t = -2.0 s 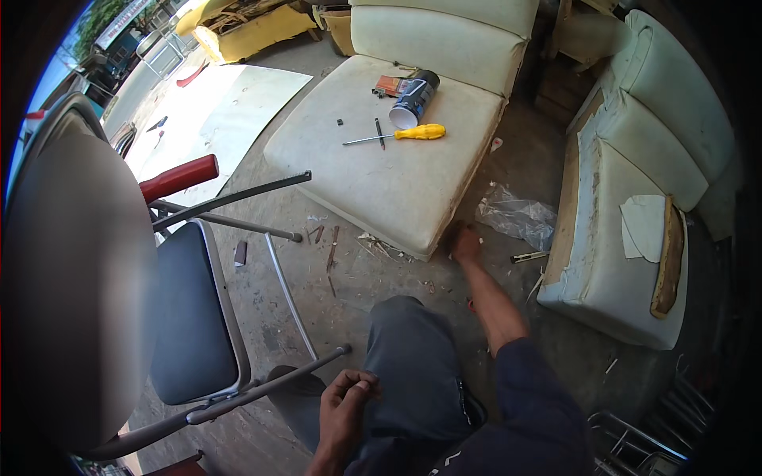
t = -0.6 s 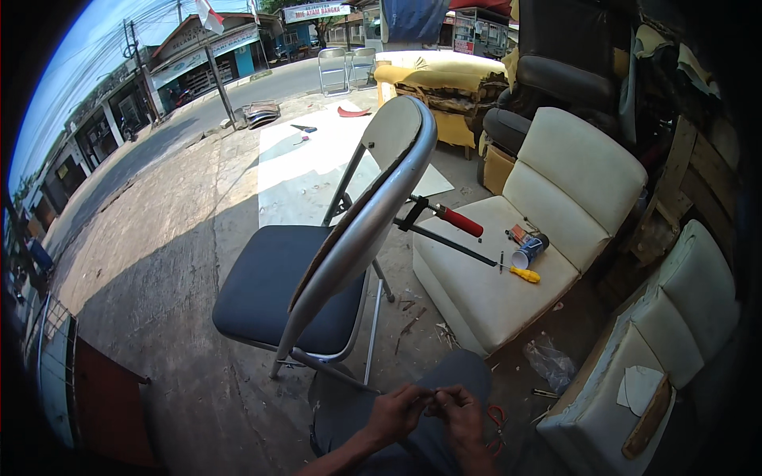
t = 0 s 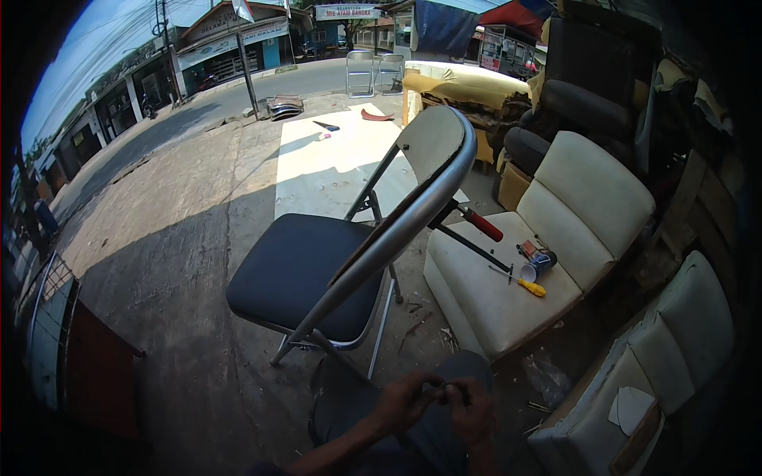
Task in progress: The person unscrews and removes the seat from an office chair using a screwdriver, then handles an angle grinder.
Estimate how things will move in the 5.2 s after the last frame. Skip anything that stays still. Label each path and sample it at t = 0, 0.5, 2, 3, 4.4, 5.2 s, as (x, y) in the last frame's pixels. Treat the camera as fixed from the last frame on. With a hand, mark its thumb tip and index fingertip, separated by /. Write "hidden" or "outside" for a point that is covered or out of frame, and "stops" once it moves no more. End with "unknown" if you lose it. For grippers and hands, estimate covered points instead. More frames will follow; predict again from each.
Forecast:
small dark screw: hidden (442, 392) (434, 391) (439, 397) (438, 376) hidden
small black nut plate: hidden (434, 391) (432, 388) hidden (442, 359) hidden
left hand: (439, 393)/(439, 381) (440, 398)/(440, 384) (430, 390)/(424, 388) (435, 390)/(427, 398) (439, 364)/(445, 358) (439, 356)/(438, 352)
right hand: (450, 386)/(450, 387) (450, 386)/(449, 394) (439, 395)/(437, 388) (437, 405)/(445, 394) (443, 384)/(447, 373) (487, 327)/(487, 318)

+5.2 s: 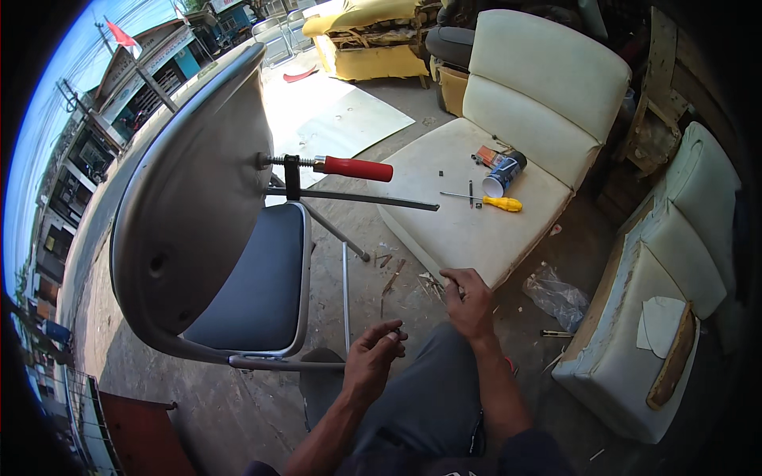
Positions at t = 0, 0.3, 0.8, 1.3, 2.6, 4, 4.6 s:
yellow-handled screwdriver: (487, 200) (488, 201) (438, 333) (350, 385) (361, 398) (282, 388) (278, 383)
small dark screw: hidden hidden hidden hidden (297, 331) (192, 257) (169, 263)
left hand: (395, 334)/(398, 324) (342, 338)/(359, 334) (339, 330)/(354, 323) (329, 342)/(342, 334) (279, 327)/(288, 322) (186, 290)/(193, 241) (193, 273)/(174, 252)
right hand: (453, 276)/(450, 264) (505, 210)/(503, 197) (414, 332)/(418, 318) (361, 358)/(359, 346) (405, 393)/(399, 366) (373, 372)/(356, 316) (365, 359)/(340, 306)

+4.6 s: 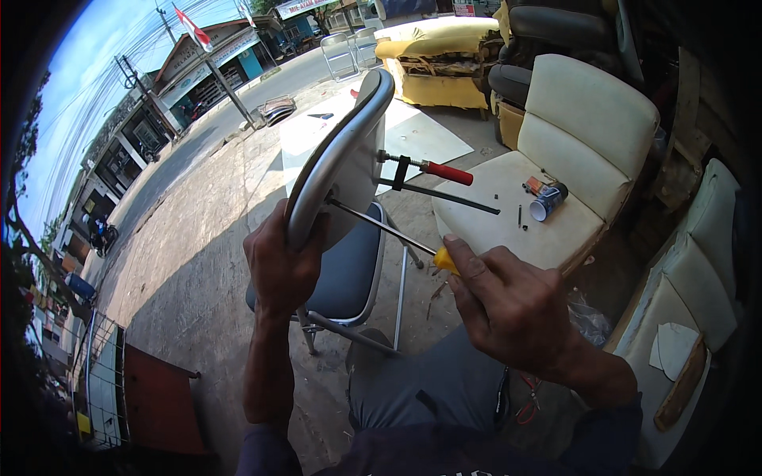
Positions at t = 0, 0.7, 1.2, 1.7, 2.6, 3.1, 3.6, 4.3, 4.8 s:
yellow-handled screwdriver: (436, 255) (441, 258) (443, 251) (462, 247) (450, 255) (444, 253) (439, 260) (437, 259) (436, 266)
left hand: (328, 220)/(310, 203) (325, 220)/(318, 211) (328, 221)/(321, 212) (347, 226)/(340, 204) (333, 232)/(329, 207) (325, 225)/(322, 207) (322, 226)/(320, 202) (323, 222)/(322, 205) (327, 222)/(323, 204)
right hand: (458, 283)/(453, 239) (465, 275)/(471, 253) (469, 259)/(460, 257) (484, 285)/(482, 258) (468, 284)/(468, 264) (468, 283)/(458, 242) (466, 288)/(456, 246) (456, 284)/(454, 282) (456, 282)/(449, 279)

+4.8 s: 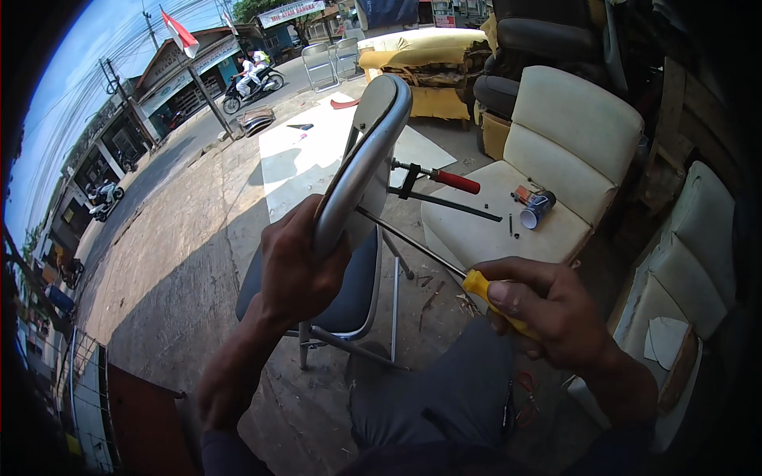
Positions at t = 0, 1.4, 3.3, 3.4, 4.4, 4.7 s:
yellow-handled screwdriver: (464, 276) (469, 264) (456, 266) (453, 266) (456, 268) (473, 254)
small dark screw: hidden (364, 203) (359, 203) (356, 204) (362, 204) (387, 190)
left hand: (343, 232)/(338, 213) (347, 235)/(344, 187) (340, 234)/(333, 194) (339, 236)/(332, 197) (327, 171)/(335, 187) (264, 225)/(277, 226)
right hand: (491, 291)/(473, 289) (486, 295)/(487, 256) (479, 293)/(484, 262) (477, 301)/(476, 274) (474, 296)/(475, 266) (488, 287)/(494, 256)

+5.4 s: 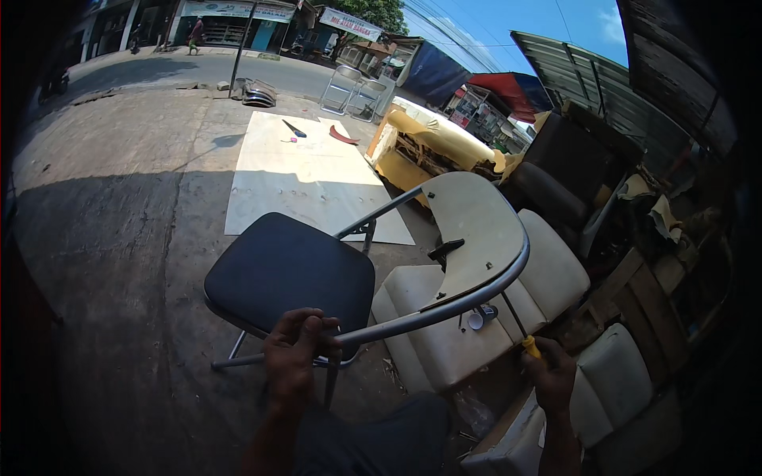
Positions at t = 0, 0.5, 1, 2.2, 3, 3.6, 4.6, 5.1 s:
small black nut plate: hidden (490, 265) (507, 261) hidden (474, 260) (491, 271) stops
left hand: (316, 316)/(321, 313) (481, 261)/(482, 257) (500, 262)/(502, 255) (483, 269)/(489, 263) (472, 257)/(480, 252) (486, 273)/(488, 269) (487, 274)/(492, 267) (492, 289)/(490, 263)
right hand: (527, 359)/(529, 345) (535, 356)/(530, 351) (535, 361)/(530, 357) (530, 363)/(527, 358) (528, 361)/(525, 356) (536, 362)/(549, 342) (530, 372)/(540, 351) (537, 362)/(549, 346)

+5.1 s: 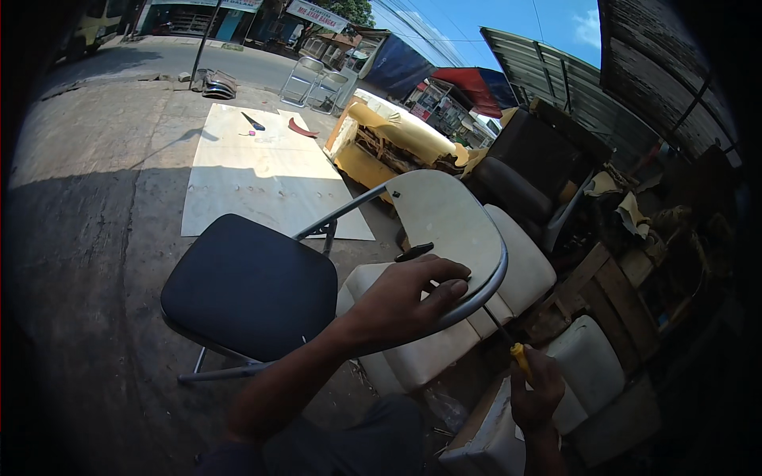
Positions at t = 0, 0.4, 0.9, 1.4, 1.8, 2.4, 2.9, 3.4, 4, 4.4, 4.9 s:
yellow-handled screwdriver: (514, 346) (518, 345) (507, 357) (511, 349) (516, 349) (510, 354) (516, 348) (507, 352) (469, 389) (433, 391) (443, 387)
left hand: (468, 300)/(464, 270) (451, 332)/(467, 276) (439, 335)/(466, 276) (439, 335)/(469, 276) (434, 337)/(464, 277) (437, 339)/(443, 282) (439, 339)/(443, 282) (410, 345)/(410, 306) (398, 336)/(412, 302) (381, 318)/(382, 290) (375, 318)/(373, 289)
right hand: (514, 366)/(525, 351) (513, 366)/(526, 346) (506, 381)/(514, 361) (508, 367)/(519, 350) (507, 371)/(521, 350) (509, 373)/(514, 359) (507, 367)/(515, 351) (504, 369)/(514, 348) (469, 415)/(481, 387) (436, 417)/(452, 389) (448, 410)/(465, 383)

